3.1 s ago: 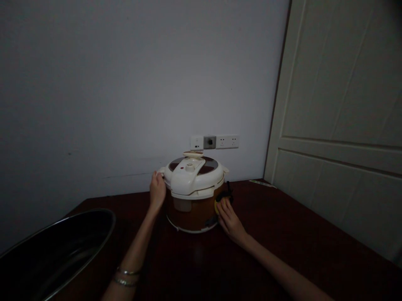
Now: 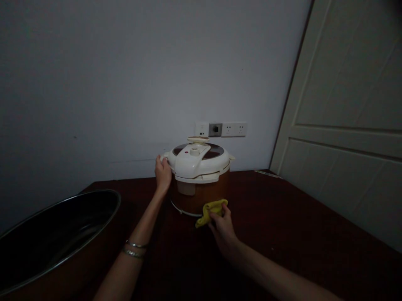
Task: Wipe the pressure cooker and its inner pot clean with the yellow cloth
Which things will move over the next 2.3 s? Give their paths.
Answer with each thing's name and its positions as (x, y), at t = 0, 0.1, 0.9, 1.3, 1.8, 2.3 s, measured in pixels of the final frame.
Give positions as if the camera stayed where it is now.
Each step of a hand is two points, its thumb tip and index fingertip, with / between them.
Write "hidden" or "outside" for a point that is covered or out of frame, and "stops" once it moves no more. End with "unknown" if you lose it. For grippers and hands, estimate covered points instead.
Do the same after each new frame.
yellow and grey cloth: hidden (207, 216) (226, 199) (208, 185) (153, 156) (159, 157)
left hand: (164, 158)/(161, 154) (164, 158)/(161, 153) (216, 178)/(215, 166) (199, 175)/(193, 178) (147, 153)/(148, 150) (161, 154)/(162, 152)

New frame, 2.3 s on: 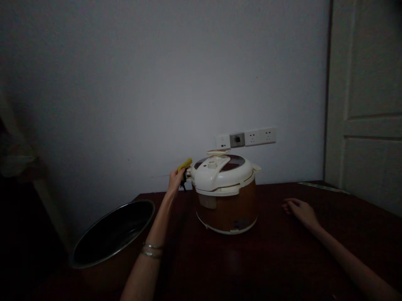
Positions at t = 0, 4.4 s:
yellow and grey cloth: (185, 171) (199, 210)
left hand: (185, 167)/(187, 165) (203, 214)/(204, 211)

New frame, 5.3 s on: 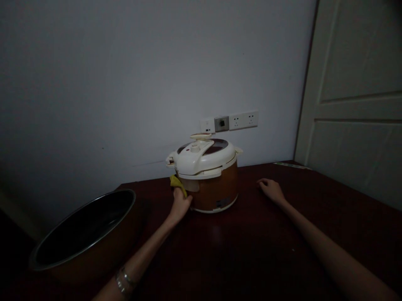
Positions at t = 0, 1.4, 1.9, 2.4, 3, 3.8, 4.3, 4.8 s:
yellow and grey cloth: (178, 184) (232, 202) (227, 211) (264, 184) (242, 173) (231, 171) (237, 172) (227, 188)
left hand: (190, 197)/(187, 191) (234, 232)/(242, 214) (244, 246)/(245, 233) (181, 165)/(182, 163) (187, 166)/(181, 160) (188, 173)/(183, 157) (191, 175)/(182, 158) (174, 165)/(178, 159)

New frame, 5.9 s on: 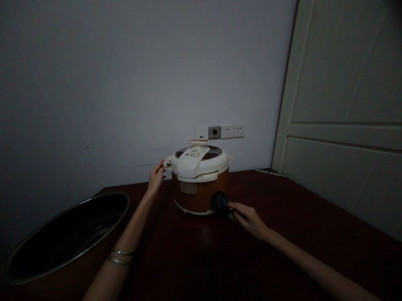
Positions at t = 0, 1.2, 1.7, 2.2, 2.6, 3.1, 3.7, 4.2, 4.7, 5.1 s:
yellow and grey cloth: (222, 205) (228, 151) (239, 160) (235, 160) (234, 161) (225, 174) (205, 181) (179, 180) (172, 178) (159, 173)
left hand: (164, 169)/(164, 160) (165, 165)/(164, 160) (167, 163)/(165, 159) (166, 163)/(168, 159) (169, 165)/(168, 160) (166, 164)/(168, 161) (155, 167)/(163, 163) (149, 160)/(153, 158) (170, 173)/(171, 158) (154, 167)/(155, 169)
right hand: (233, 210)/(225, 205) (230, 149)/(224, 150) (237, 156)/(234, 164) (231, 158)/(228, 164) (228, 159)/(225, 168) (216, 183)/(219, 171) (209, 195)/(197, 186) (177, 198)/(172, 182) (174, 165)/(170, 166) (215, 163)/(209, 164)

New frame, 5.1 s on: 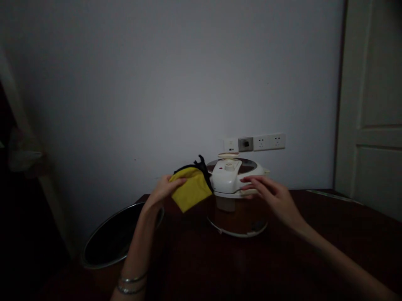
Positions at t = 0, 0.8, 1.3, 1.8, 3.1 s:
yellow and grey cloth: (191, 186) (196, 186) (206, 193) (193, 207) (209, 223)
left hand: (187, 181)/(187, 182) (196, 186)/(198, 185) (213, 202)/(210, 188) (189, 204)/(191, 203) (212, 217)/(212, 220)
right hand: (251, 181)/(243, 180) (311, 217)/(305, 219) (312, 218)/(306, 220) (312, 219)/(306, 221) (309, 220)/(303, 222)

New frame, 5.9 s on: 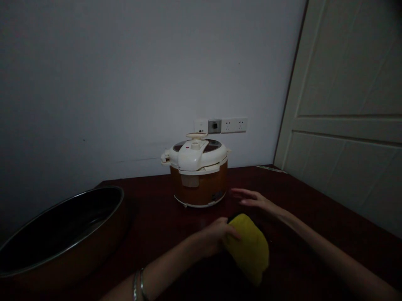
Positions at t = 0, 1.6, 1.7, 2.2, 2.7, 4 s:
yellow and grey cloth: (249, 245) (228, 198) (222, 205) (204, 220) (226, 215) (215, 210)
left hand: (241, 240)/(248, 230) (184, 190)/(180, 172) (184, 191)/(181, 171) (184, 190)/(182, 171) (196, 236)/(206, 210) (201, 183)/(206, 168)
right hand: (243, 203)/(232, 192) (218, 203)/(219, 195) (212, 210)/(213, 202) (213, 241)/(196, 238) (235, 218)/(230, 200) (221, 216)/(209, 212)

